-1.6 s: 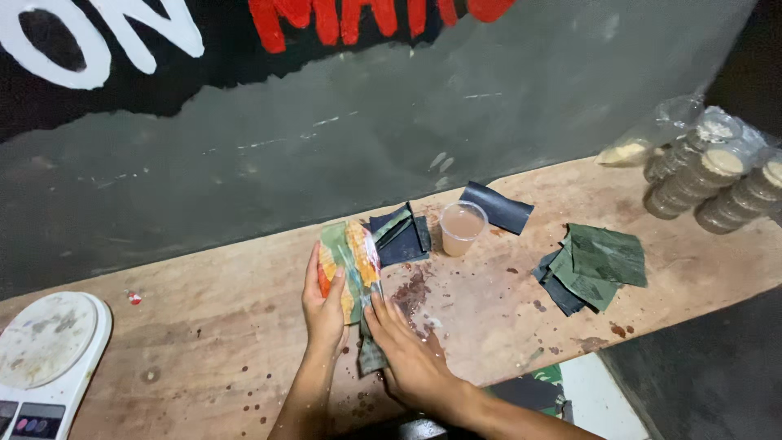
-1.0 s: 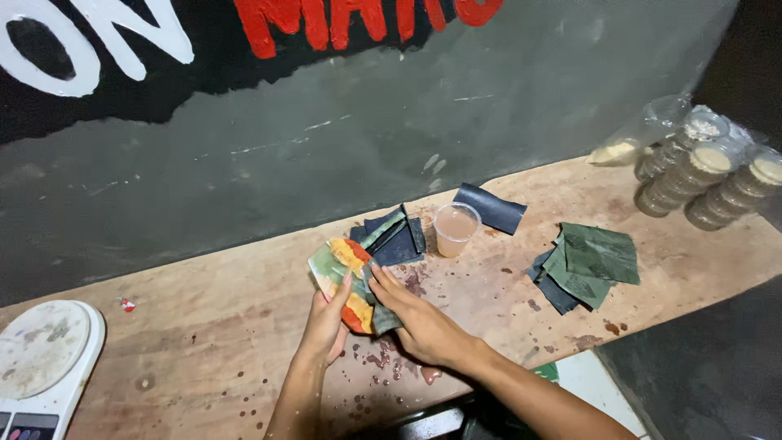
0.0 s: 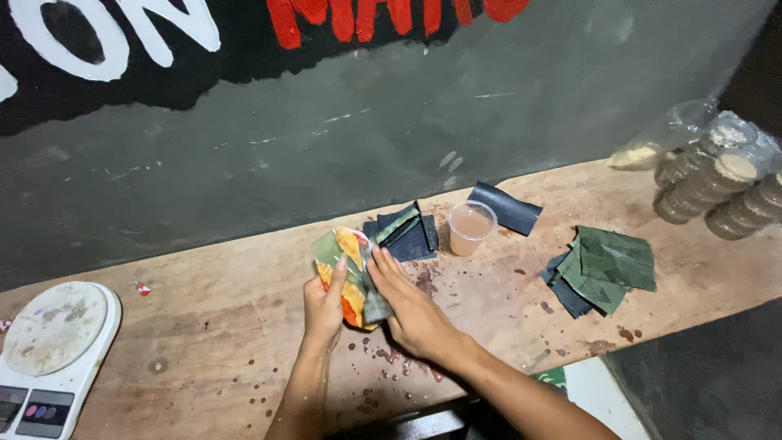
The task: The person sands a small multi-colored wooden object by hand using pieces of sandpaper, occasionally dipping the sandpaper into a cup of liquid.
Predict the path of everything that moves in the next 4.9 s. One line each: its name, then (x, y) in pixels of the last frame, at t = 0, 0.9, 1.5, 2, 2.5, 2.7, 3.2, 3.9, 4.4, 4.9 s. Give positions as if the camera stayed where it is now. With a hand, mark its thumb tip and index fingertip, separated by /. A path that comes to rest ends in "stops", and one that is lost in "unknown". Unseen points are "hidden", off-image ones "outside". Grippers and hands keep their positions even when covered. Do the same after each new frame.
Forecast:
gray-green sandpaper piece: (375, 297) (391, 335) (394, 335) (383, 306) (379, 292) (383, 321) (375, 300) (377, 292) (389, 328) (380, 321)
left hand: (345, 258)/(355, 274) (334, 256)/(346, 260) (332, 256)/(345, 268) (333, 258)/(344, 259) (341, 251)/(348, 270) (332, 256)/(343, 260) (340, 259)/(350, 269) (339, 250)/(348, 272) (340, 257)/(351, 259) (338, 257)/(348, 257)
right hand: (403, 310)/(367, 261) (416, 348)/(381, 300) (411, 345)/(382, 300) (403, 320)/(375, 270) (401, 312)/(373, 262) (404, 329)/(374, 281) (398, 309)/(370, 264) (398, 312)/(368, 259) (407, 336)/(380, 292) (396, 326)/(373, 280)

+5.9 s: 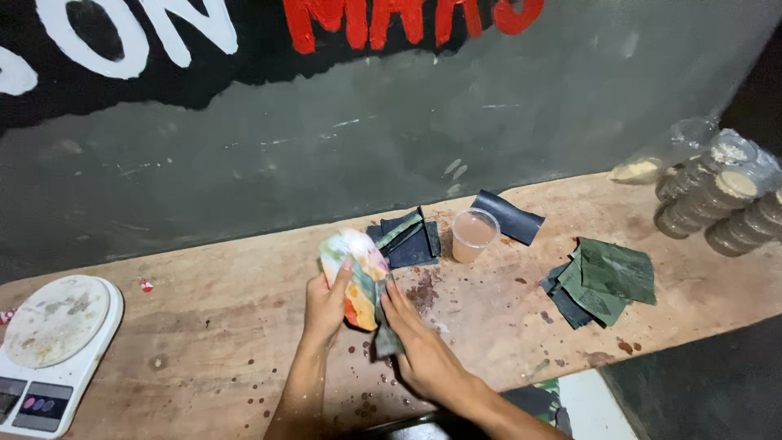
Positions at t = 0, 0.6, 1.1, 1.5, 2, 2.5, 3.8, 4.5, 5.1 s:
gray-green sandpaper piece: (386, 330) (388, 342) (385, 336) (380, 300) (387, 342) (380, 334) (376, 317) (376, 316) (374, 309)
right hand: (404, 342)/(383, 294) (402, 355)/(382, 307) (406, 349)/(380, 298) (404, 317)/(375, 265) (408, 357)/(382, 307) (397, 343)/(377, 295) (388, 322)/(373, 277) (392, 323)/(375, 276) (392, 322)/(372, 270)

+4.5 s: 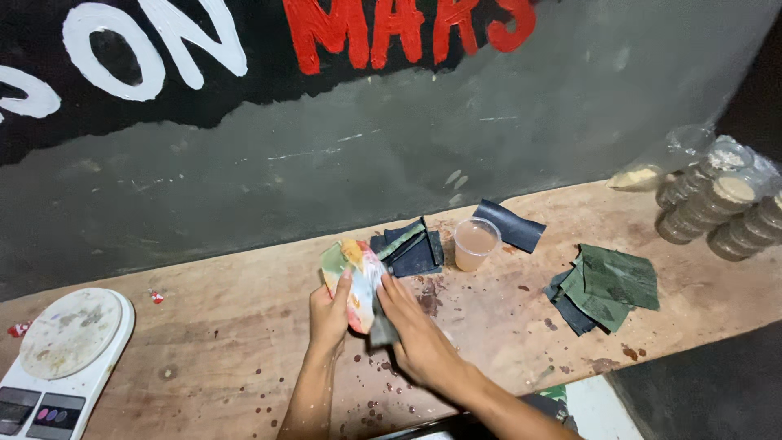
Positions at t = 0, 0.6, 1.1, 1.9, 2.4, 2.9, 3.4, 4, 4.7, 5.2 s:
multi-colored wooden object: (356, 284) (355, 284) (357, 286) (355, 285) (364, 289) (358, 288) (358, 289) (367, 296) (370, 298) (365, 292)
gray-green sandpaper piece: (381, 324) (379, 317) (383, 322) (379, 314) (388, 324) (394, 347) (398, 360) (401, 359) (400, 343) (407, 362)
left hand: (349, 272)/(358, 283) (347, 272)/(358, 280) (351, 274)/(363, 276) (349, 272)/(359, 275) (358, 276)/(368, 279) (353, 274)/(364, 281) (351, 277)/(361, 279) (361, 282)/(370, 289) (367, 287)/(377, 297) (357, 279)/(368, 281)
right hand: (397, 331)/(379, 285) (397, 330)/(377, 279) (400, 331)/(380, 284) (398, 328)/(378, 276) (403, 332)/(385, 287) (404, 358)/(388, 310) (421, 375)/(390, 320) (428, 385)/(395, 325) (413, 354)/(398, 304) (435, 387)/(400, 324)

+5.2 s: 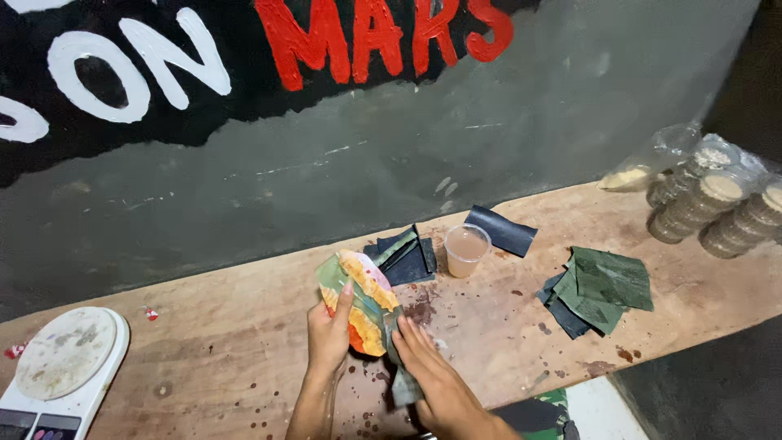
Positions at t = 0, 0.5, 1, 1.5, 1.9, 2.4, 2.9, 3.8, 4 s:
multi-colored wooden object: (358, 301) (361, 303) (360, 298) (369, 304) (369, 310) (370, 313) (372, 305) stops
gray-green sandpaper piece: (401, 370) (400, 370) (395, 346) (401, 342) (406, 365) (407, 380) (407, 367) (407, 380) (409, 379)
left hand: (349, 287)/(361, 289) (353, 291)/(364, 299) (355, 284)/(365, 293) (367, 291)/(380, 298) (366, 295)/(378, 300) (364, 299)/(375, 304) (366, 291)/(381, 299) (356, 287)/(371, 288) (360, 290)/(375, 290)
right hand: (429, 394)/(393, 332) (429, 403)/(392, 331) (416, 355)/(388, 305) (425, 355)/(396, 301) (431, 378)/(397, 323) (437, 402)/(397, 338) (439, 392)/(397, 322) (441, 404)/(397, 337) (442, 405)/(399, 335)

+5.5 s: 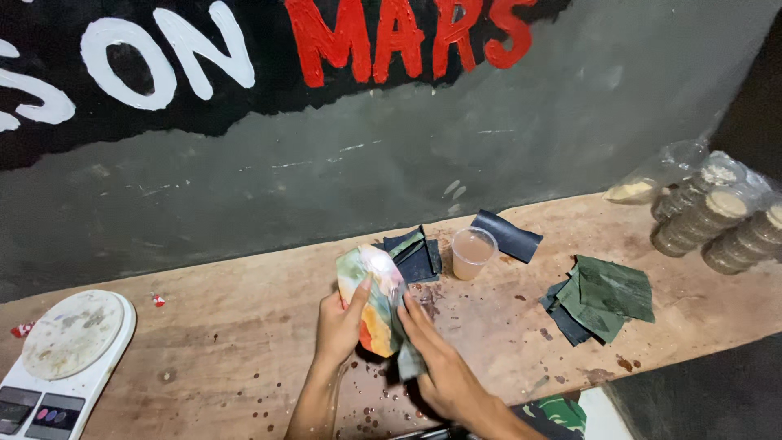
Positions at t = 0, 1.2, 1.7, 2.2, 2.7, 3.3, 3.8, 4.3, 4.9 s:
multi-colored wooden object: (371, 298) (370, 296) (372, 298) (369, 300) (357, 291) (358, 293) (358, 292) (354, 297) (367, 298)
gray-green sandpaper piece: (408, 352) (402, 338) (403, 327) (404, 340) (398, 370) (394, 374) (391, 355) (496, 243) (476, 237)
left hand: (367, 283)/(378, 292) (368, 277)/(376, 290) (370, 281)/(379, 287) (367, 284)/(376, 291) (349, 274)/(358, 285) (349, 278)/(358, 292) (354, 279)/(361, 290) (342, 281)/(350, 281) (356, 281)/(365, 280)
right hand: (432, 367)/(400, 307) (417, 349)/(395, 299) (418, 339)/(397, 286) (409, 344)/(400, 298) (423, 395)/(390, 332) (417, 389)/(385, 336) (402, 357)/(387, 313) (512, 226)/(491, 239) (463, 231)/(491, 245)

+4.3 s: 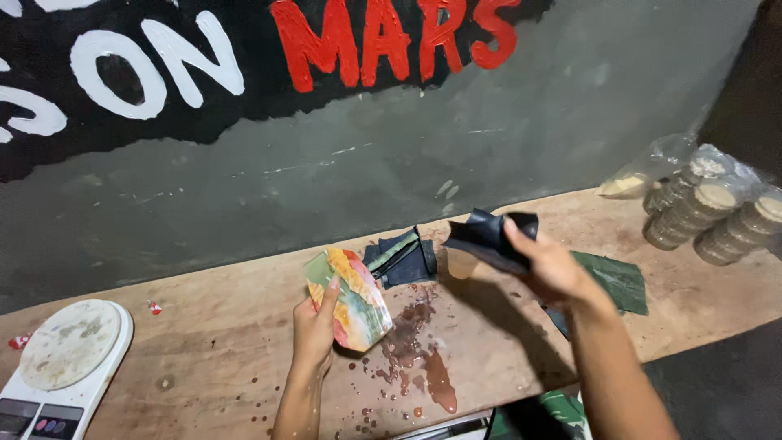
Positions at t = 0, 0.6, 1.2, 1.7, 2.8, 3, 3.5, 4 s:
multi-colored wooden object: (349, 298) (363, 299) (366, 298) (367, 294) (355, 292) (366, 297) (350, 287) (365, 298)
gray-green sandpaper piece: (489, 241) (470, 235) (463, 228) (391, 311) (391, 347) (390, 316) (391, 348) (385, 300)
left hand: (337, 282)/(346, 282) (351, 281)/(360, 281) (355, 281)/(366, 282) (359, 275)/(370, 285) (346, 273)/(355, 278) (361, 282)/(369, 286) (344, 272)/(352, 285) (359, 279)/(366, 294)
right hand: (504, 223)/(483, 237) (456, 230)/(484, 243) (459, 234)/(490, 243) (405, 314)/(379, 272) (419, 357)/(377, 310) (418, 335)/(382, 284) (416, 363)/(380, 315) (407, 316)/(376, 268)

